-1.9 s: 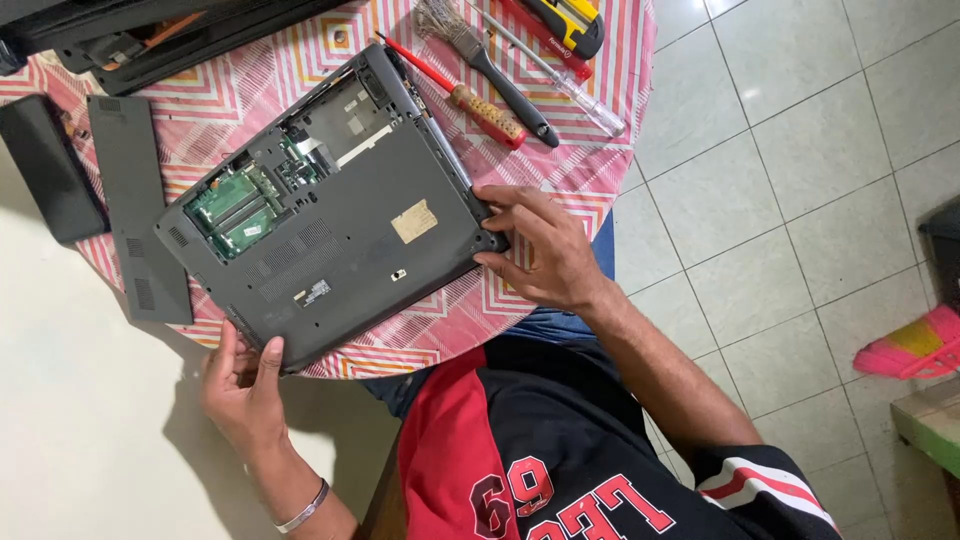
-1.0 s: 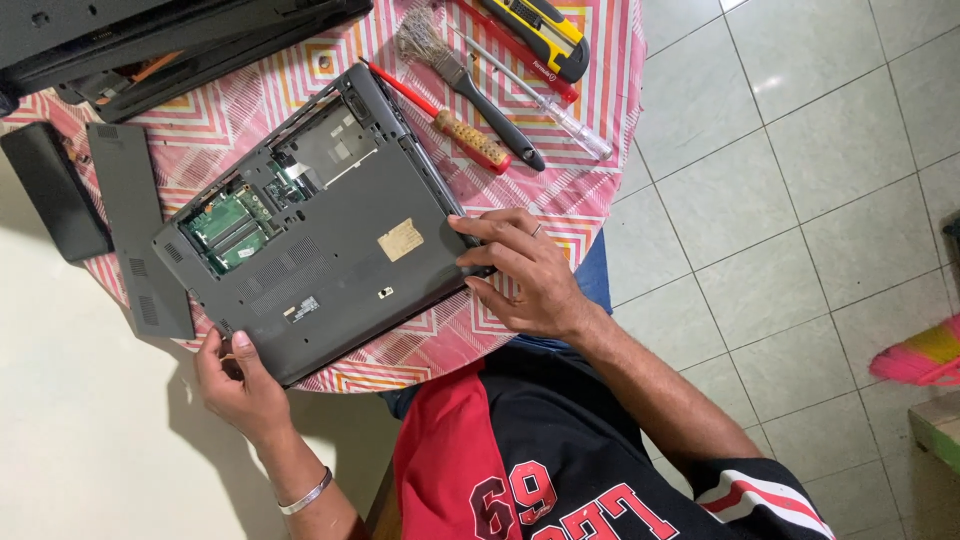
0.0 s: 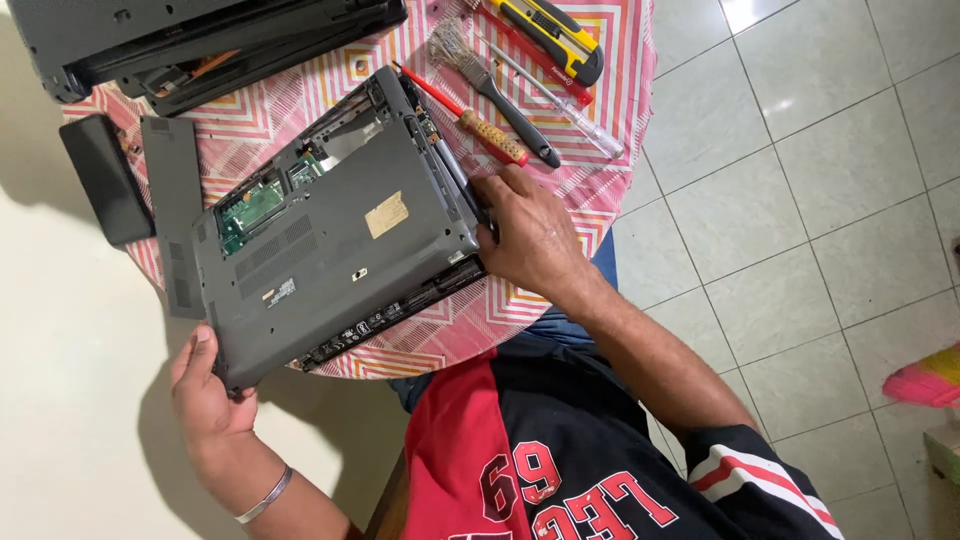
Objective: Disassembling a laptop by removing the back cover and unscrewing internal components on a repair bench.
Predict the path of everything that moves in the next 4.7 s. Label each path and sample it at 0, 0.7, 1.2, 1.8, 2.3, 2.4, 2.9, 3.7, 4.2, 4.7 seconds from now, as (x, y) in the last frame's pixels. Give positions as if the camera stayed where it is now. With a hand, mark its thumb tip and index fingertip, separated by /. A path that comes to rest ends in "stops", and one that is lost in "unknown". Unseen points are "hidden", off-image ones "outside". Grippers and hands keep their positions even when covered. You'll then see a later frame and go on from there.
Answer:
dark grey laptop bottom cover: (330, 240) (323, 223) (309, 214) (315, 218) (337, 218) (344, 214) (346, 219) (359, 216) (358, 216) (348, 222)
silver optical drive with yellow label: hidden (430, 250) (433, 227) (450, 223) (599, 154) (589, 158) (556, 137) (545, 151) (529, 128) (547, 174)
left hand: (207, 330)/(215, 327) (192, 319)/(204, 335) (166, 312)/(179, 315) (183, 322)/(204, 318) (256, 325)/(245, 311) (263, 320)/(246, 306) (339, 333)/(253, 276) (391, 201)/(371, 151) (391, 184)/(373, 136) (343, 139)/(316, 100)
right hand: (485, 230)/(477, 175) (468, 202)/(479, 173) (481, 185)/(484, 171) (471, 186)/(477, 152) (658, 154)/(655, 127) (643, 159)/(638, 134) (606, 139)/(607, 118) (589, 155)/(588, 128) (581, 134)/(576, 106) (591, 173)/(597, 153)

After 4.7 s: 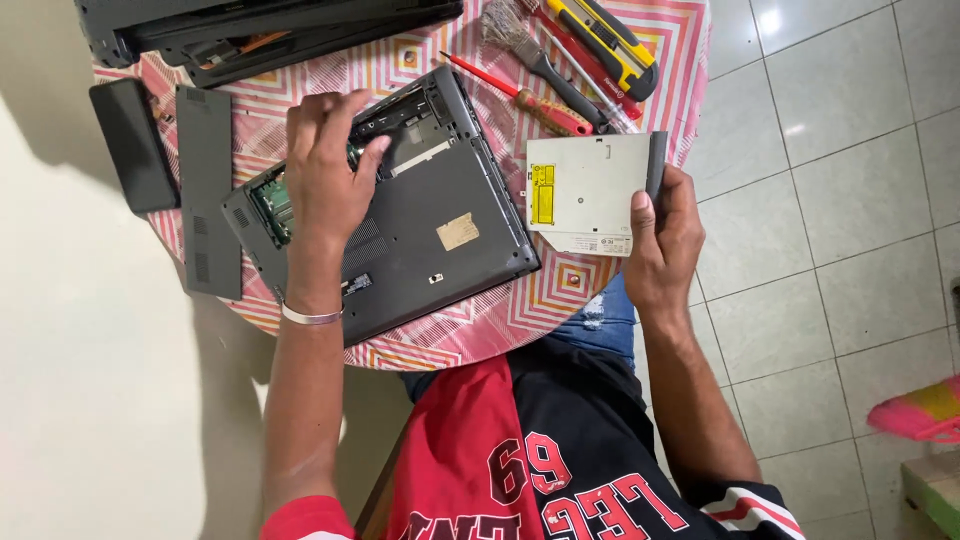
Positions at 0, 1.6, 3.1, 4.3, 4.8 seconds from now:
dark grey laptop bottom cover: (382, 218) (381, 216) (365, 228) (367, 240) (367, 238)
silver optical drive with yellow label: (593, 192) hidden (575, 4) stops
left hand: (386, 135)/(365, 94) (389, 127)/(373, 123) (368, 137)/(354, 105) (278, 282)/(260, 274) (279, 278)/(255, 271)

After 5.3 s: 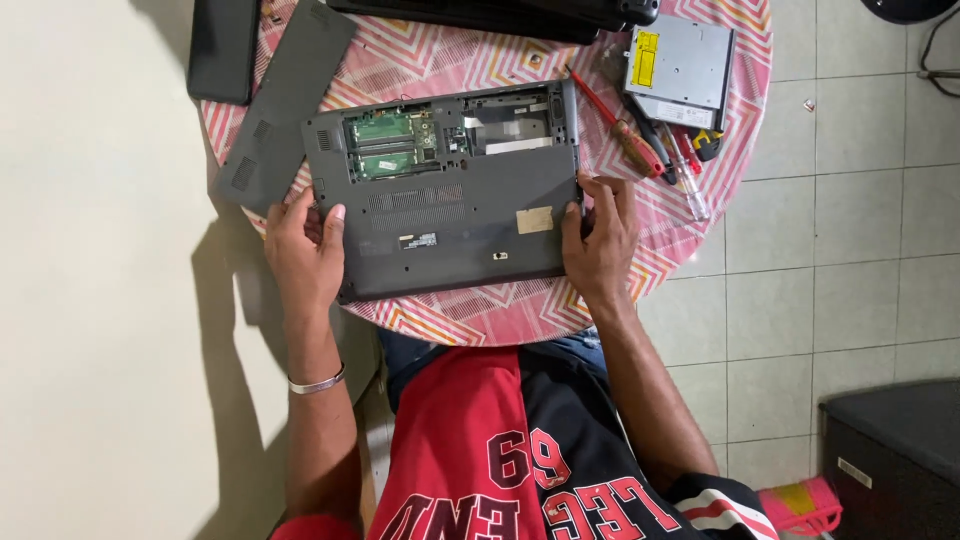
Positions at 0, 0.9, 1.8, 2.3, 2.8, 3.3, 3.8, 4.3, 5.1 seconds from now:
dark grey laptop bottom cover: (453, 195) (451, 205) (455, 205) (450, 206) (452, 208) (447, 209) (463, 203) (473, 201) (484, 198)
left hand: (339, 203)/(311, 184) (371, 116)/(362, 111) (372, 122)/(363, 114) (359, 118)/(357, 119) (370, 123)/(371, 114) (368, 122)/(372, 115) (374, 121)/(367, 111) (383, 270)/(321, 226) (368, 298)/(330, 218)
right hand: (580, 203)/(582, 176) (427, 123)/(408, 90) (417, 114)/(417, 109) (420, 116)/(401, 107) (506, 167)/(500, 133) (531, 215)/(554, 154) (565, 201)/(573, 156) (585, 272)/(592, 233) (598, 280)/(602, 264)

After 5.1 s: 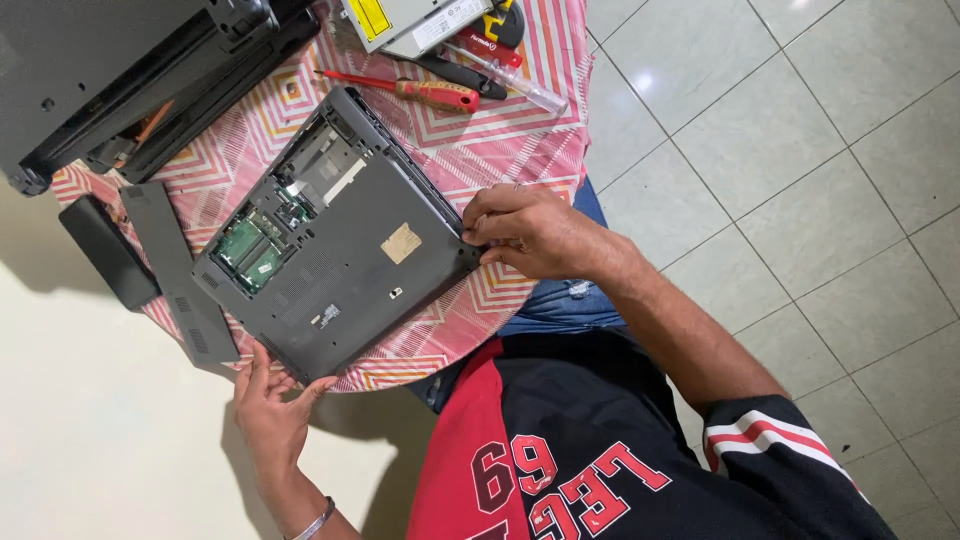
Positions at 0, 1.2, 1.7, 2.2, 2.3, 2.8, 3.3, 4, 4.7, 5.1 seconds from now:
dark grey laptop bottom cover: (338, 247) (357, 199) (353, 181) (355, 185) (357, 181) (358, 178) (355, 179) (349, 249) (344, 260) (350, 250)
laptop body with green motherboard: (338, 247) (356, 226) (352, 216) (354, 221) (355, 218) (357, 213) (354, 214) (351, 264) (347, 271) (352, 263)
left hand: (329, 378)/(255, 339) (346, 196)/(301, 155) (377, 143)/(324, 102) (346, 116)/(332, 97) (345, 112)/(334, 97) (338, 104)/(331, 96) (336, 99)/(331, 93) (255, 322)/(239, 324) (240, 334)/(236, 338) (251, 329)/(247, 334)
right hand: (481, 255)/(469, 240) (447, 247)/(447, 214) (463, 232)/(440, 219) (451, 202)/(444, 177) (449, 193)/(439, 169) (484, 230)/(476, 225) (485, 241)/(478, 225) (483, 248)/(473, 226) (479, 257)/(471, 234) (487, 240)/(472, 207)

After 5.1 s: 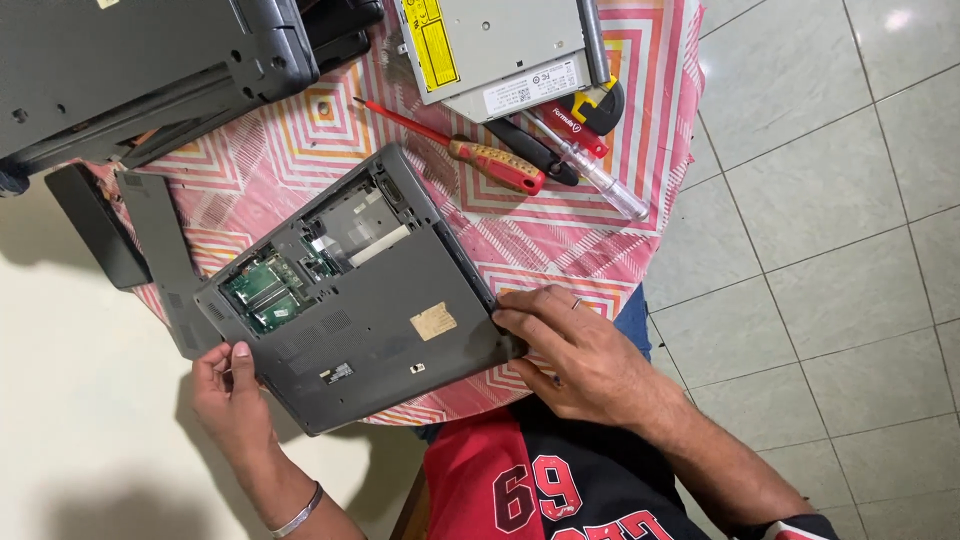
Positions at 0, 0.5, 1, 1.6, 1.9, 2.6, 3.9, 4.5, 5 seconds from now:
dark grey laptop bottom cover: (357, 300) (357, 298) (357, 295) (353, 295) (353, 303) (361, 346) (279, 386) (327, 360) (366, 327)
laptop body with green motherboard: (357, 300) (357, 298) (357, 295) (353, 295) (353, 303) (361, 346) (279, 386) (327, 360) (366, 327)
left hand: (238, 347)/(234, 348) (249, 349)/(232, 346) (250, 349)/(233, 351) (249, 351)/(237, 353) (260, 366)/(239, 356) (310, 392)/(296, 380) (305, 405)/(300, 394) (285, 380)/(259, 365) (313, 386)/(314, 390)
right hand: (512, 356)/(502, 321) (498, 357)/(499, 323) (456, 324)/(464, 249) (466, 299)/(458, 248) (460, 300)/(444, 252) (439, 338)/(420, 286) (305, 422)/(272, 397) (390, 334)/(359, 292) (446, 271)/(461, 219)

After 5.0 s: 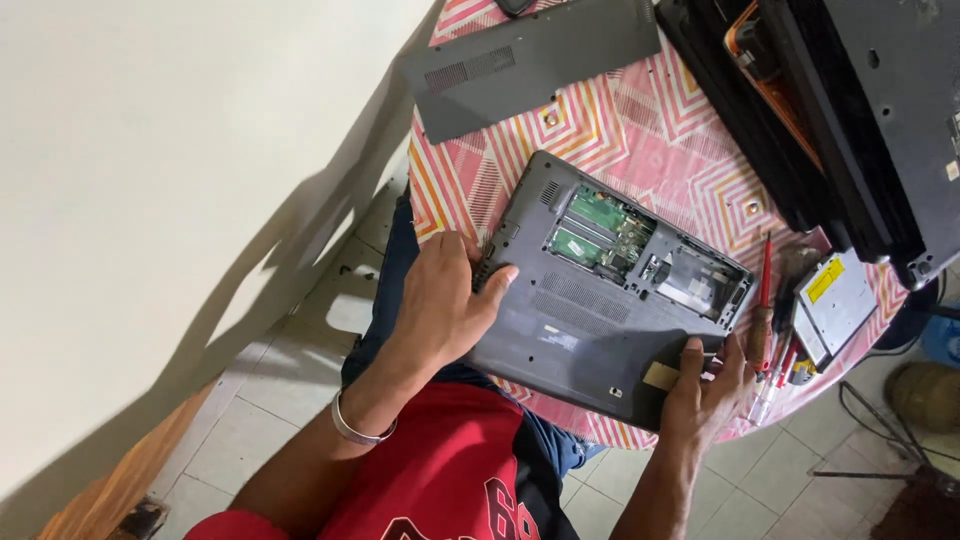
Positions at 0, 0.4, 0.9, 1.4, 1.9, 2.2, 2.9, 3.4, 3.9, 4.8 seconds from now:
dark grey laptop bottom cover: (600, 297) (638, 334) (665, 379) (656, 387) (587, 329) (608, 325) (594, 349) (755, 431) (781, 435) (719, 355)
laptop body with green motherboard: (600, 297) (638, 334) (665, 379) (656, 387) (587, 329) (608, 325) (594, 349) (755, 431) (781, 435) (719, 355)
left hand: (514, 275)/(476, 266) (558, 346)/(549, 335) (589, 399)/(576, 377) (591, 378)/(578, 361) (473, 188)/(462, 174) (487, 178)/(464, 155) (515, 177)/(480, 148) (601, 214)/(621, 194) (924, 346)/(823, 369) (838, 291)/(755, 300)
right hand: (695, 344)/(733, 335) (753, 360)/(775, 338) (771, 380)/(772, 358) (784, 399)/(752, 365) (739, 412)/(727, 388) (775, 480)/(770, 405) (777, 501)/(771, 453) (749, 460)/(763, 418) (753, 440)/(762, 399) (728, 432)/(686, 404)

